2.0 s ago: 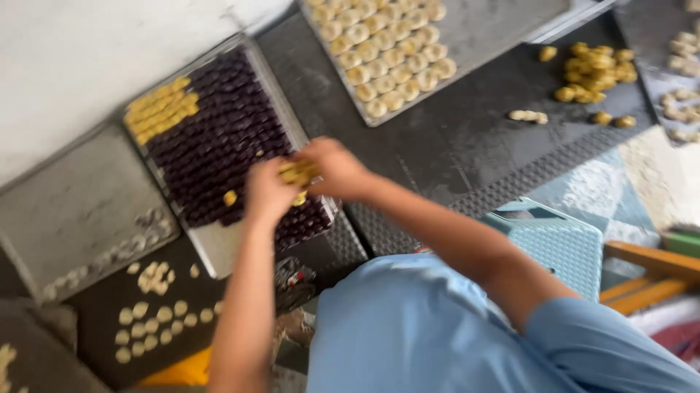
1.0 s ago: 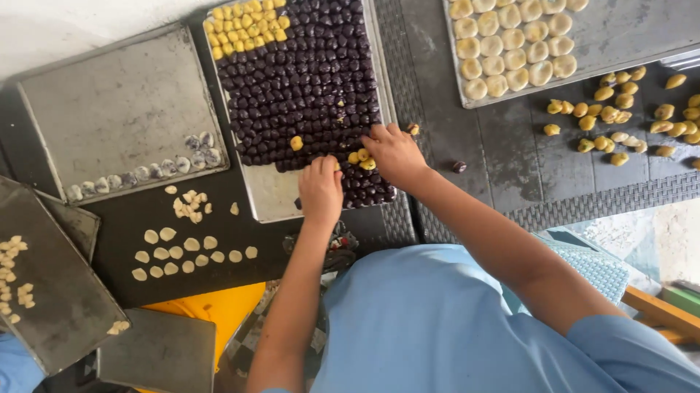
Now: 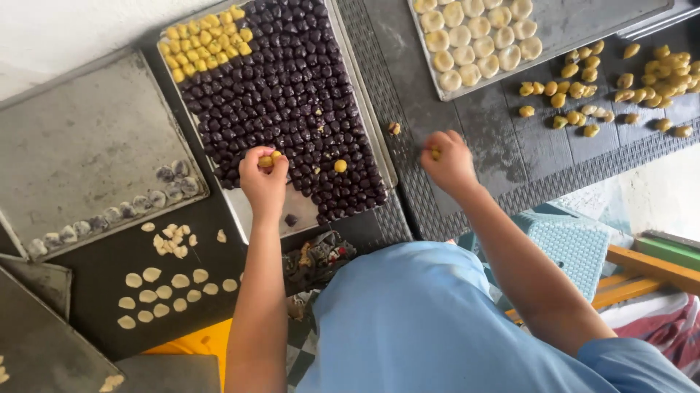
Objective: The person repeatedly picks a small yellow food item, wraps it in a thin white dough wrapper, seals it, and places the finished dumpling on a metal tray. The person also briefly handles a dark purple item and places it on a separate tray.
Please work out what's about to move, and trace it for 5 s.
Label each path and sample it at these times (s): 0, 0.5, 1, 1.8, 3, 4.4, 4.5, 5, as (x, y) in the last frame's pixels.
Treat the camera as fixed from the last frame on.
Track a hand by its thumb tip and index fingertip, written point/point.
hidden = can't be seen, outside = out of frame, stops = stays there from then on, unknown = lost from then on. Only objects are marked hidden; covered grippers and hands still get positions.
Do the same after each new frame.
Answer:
large bunch of yellow filling balls: (206, 43) (206, 43) (206, 43) (206, 43) (201, 44) (200, 52) (213, 68) (234, 104)
few yellow filling balls: (269, 159) (338, 172) (471, 148) hidden hidden hidden hidden hidden
few yellow filling balls: (434, 154) (455, 118) hidden hidden hidden hidden hidden hidden
left hand: (279, 160)/(270, 155) (351, 177)/(339, 168) (484, 141)/(472, 131) (225, 155)/(228, 150) (188, 28)/(177, 30) (201, 68)/(199, 49) (214, 88)/(208, 68) (181, 55)/(174, 47)
right hand: (423, 155)/(428, 148) (440, 123)/(443, 114) (643, 81)/(648, 67) (530, 52)/(534, 41) (208, 31)/(209, 26) (210, 62)/(190, 45) (218, 71)/(201, 53) (229, 62)/(231, 32)

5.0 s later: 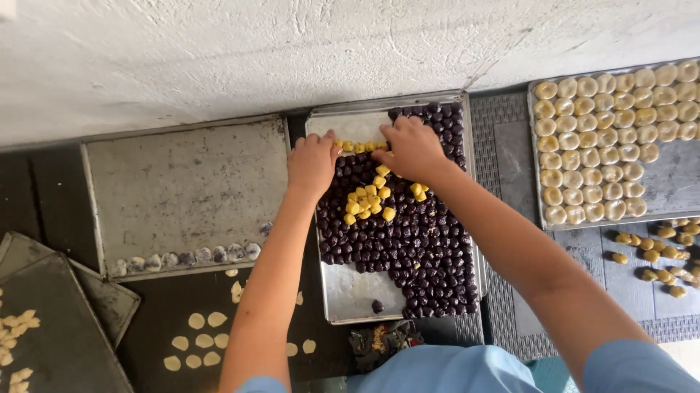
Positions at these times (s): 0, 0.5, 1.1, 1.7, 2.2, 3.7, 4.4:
large bunch of yellow filling balls: (370, 199) (370, 199) (370, 199) (375, 206) (382, 210) (477, 250) (642, 265)
left hand: (340, 146)/(331, 134) (364, 154)/(359, 142) (368, 154)/(365, 141) (371, 188)/(364, 177) (367, 187)/(372, 176) (485, 286)/(488, 246) (675, 298)/(658, 255)
right hand: (376, 158)/(383, 132) (389, 163)/(399, 162) (378, 159)/(378, 144) (395, 221)/(374, 188) (394, 229)/(406, 196) (499, 286)/(497, 251) (669, 295)/(686, 265)

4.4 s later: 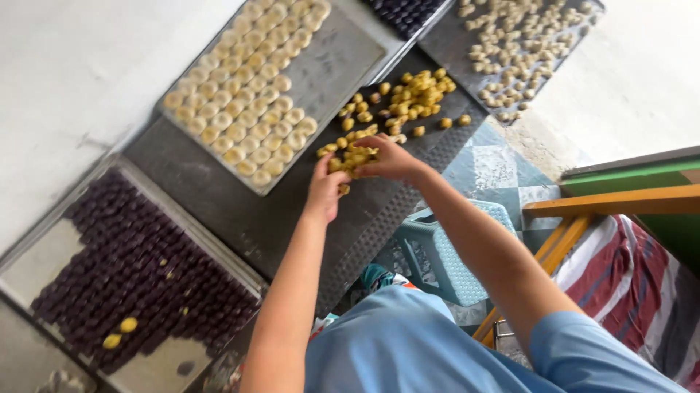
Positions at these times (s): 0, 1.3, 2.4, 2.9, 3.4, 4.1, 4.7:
light blue plastic stool: (459, 249) (482, 255) (368, 368) hidden hidden (382, 334) (382, 334)
pair of yellow filling balls: (120, 333) (207, 249) hidden hidden hidden hidden hidden
white dough wrapper: hidden hidden hidden (399, 122) (410, 131) (432, 136) (451, 140)
left hand: (351, 177)/(333, 152) (218, 252)/(197, 247) (350, 333)/(341, 329) unknown
right hand: (356, 176)/(355, 144) (448, 230)/(445, 223) (417, 157)/(409, 149) (409, 121)/(394, 118) (420, 134)/(414, 125) (418, 154)/(413, 144) (446, 148)/(450, 142)

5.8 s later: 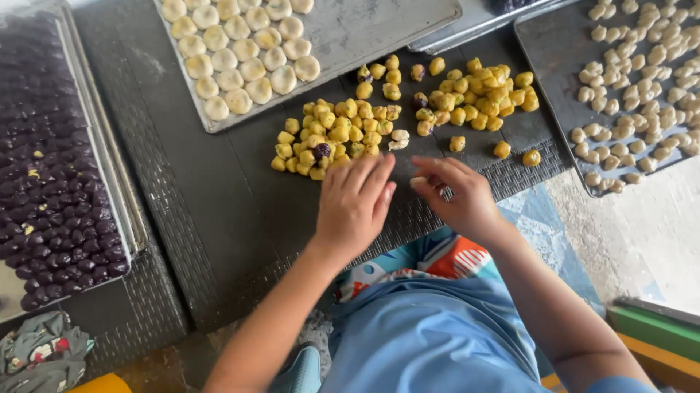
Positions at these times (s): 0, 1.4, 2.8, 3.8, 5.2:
white dough wrapper: (419, 181) (407, 183) (418, 175) (403, 179) (375, 81)
yellow filling ball: (457, 143) (438, 141) (414, 177) hidden hidden
left hand: (397, 187)/(396, 157) (432, 222)/(423, 181) (415, 189)/(398, 155) (399, 177)/(402, 162) (368, 188)/(351, 178)
right hand: (416, 184)/(416, 167) (447, 142)/(434, 129) (422, 176)/(415, 166) (403, 172)/(406, 158) (369, 80)/(367, 69)

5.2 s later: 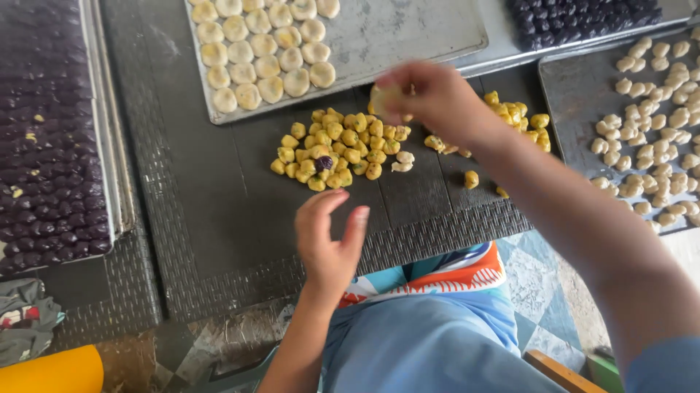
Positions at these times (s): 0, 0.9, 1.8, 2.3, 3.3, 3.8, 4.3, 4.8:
white dough wrapper: (386, 100) (339, 22) stops
white dough wrapper: (405, 157) (405, 157) (417, 194) (420, 203) (413, 202) (425, 193) (412, 202) (410, 201)
yellow filling ball: (502, 191) (502, 191) (502, 191) (502, 191) (445, 195) (415, 197) hidden hidden
left hand: (361, 209)/(345, 195) (330, 211)/(324, 199) (385, 212)/(388, 201) (428, 232)/(418, 189) (408, 210)/(402, 191) (421, 206)/(411, 175) (417, 214)/(415, 200) (420, 214)/(403, 192)
right hand: (380, 99)/(380, 87) (404, 97)/(422, 103) (418, 200)/(413, 190) (420, 220)/(418, 192) (406, 210)/(413, 188) (424, 195)/(421, 187) (417, 204)/(412, 194) (405, 200)/(406, 178)

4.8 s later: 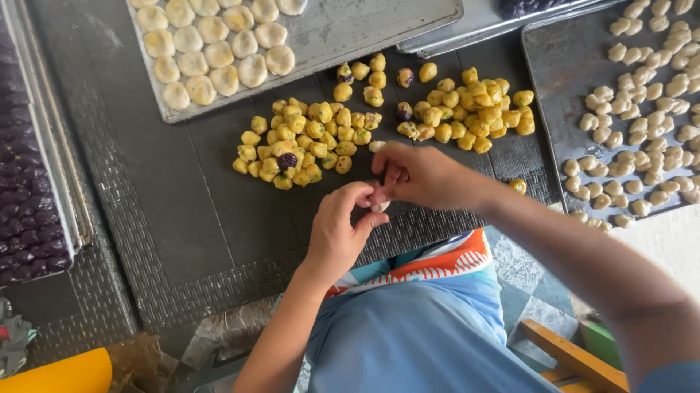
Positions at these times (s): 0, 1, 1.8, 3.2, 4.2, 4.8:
white dough wrapper: (380, 202) (391, 207) (297, 30) stops
white dough wrapper: (376, 145) (376, 145) (376, 145) (375, 200) (365, 202) (384, 207)
yellow filling ball: (455, 173) (455, 173) (455, 173) (455, 173) (372, 200) hidden
left hand: (392, 214)/(373, 192) (388, 212)/(382, 204) (281, 211)/(264, 203) (393, 249)/(372, 198) (364, 211)/(356, 194) (385, 221)/(373, 198)
right hand: (377, 199)/(378, 175) (411, 202)/(401, 187) (295, 33)/outside (381, 229)/(376, 194) (367, 208)/(369, 190) (385, 210)/(380, 199)

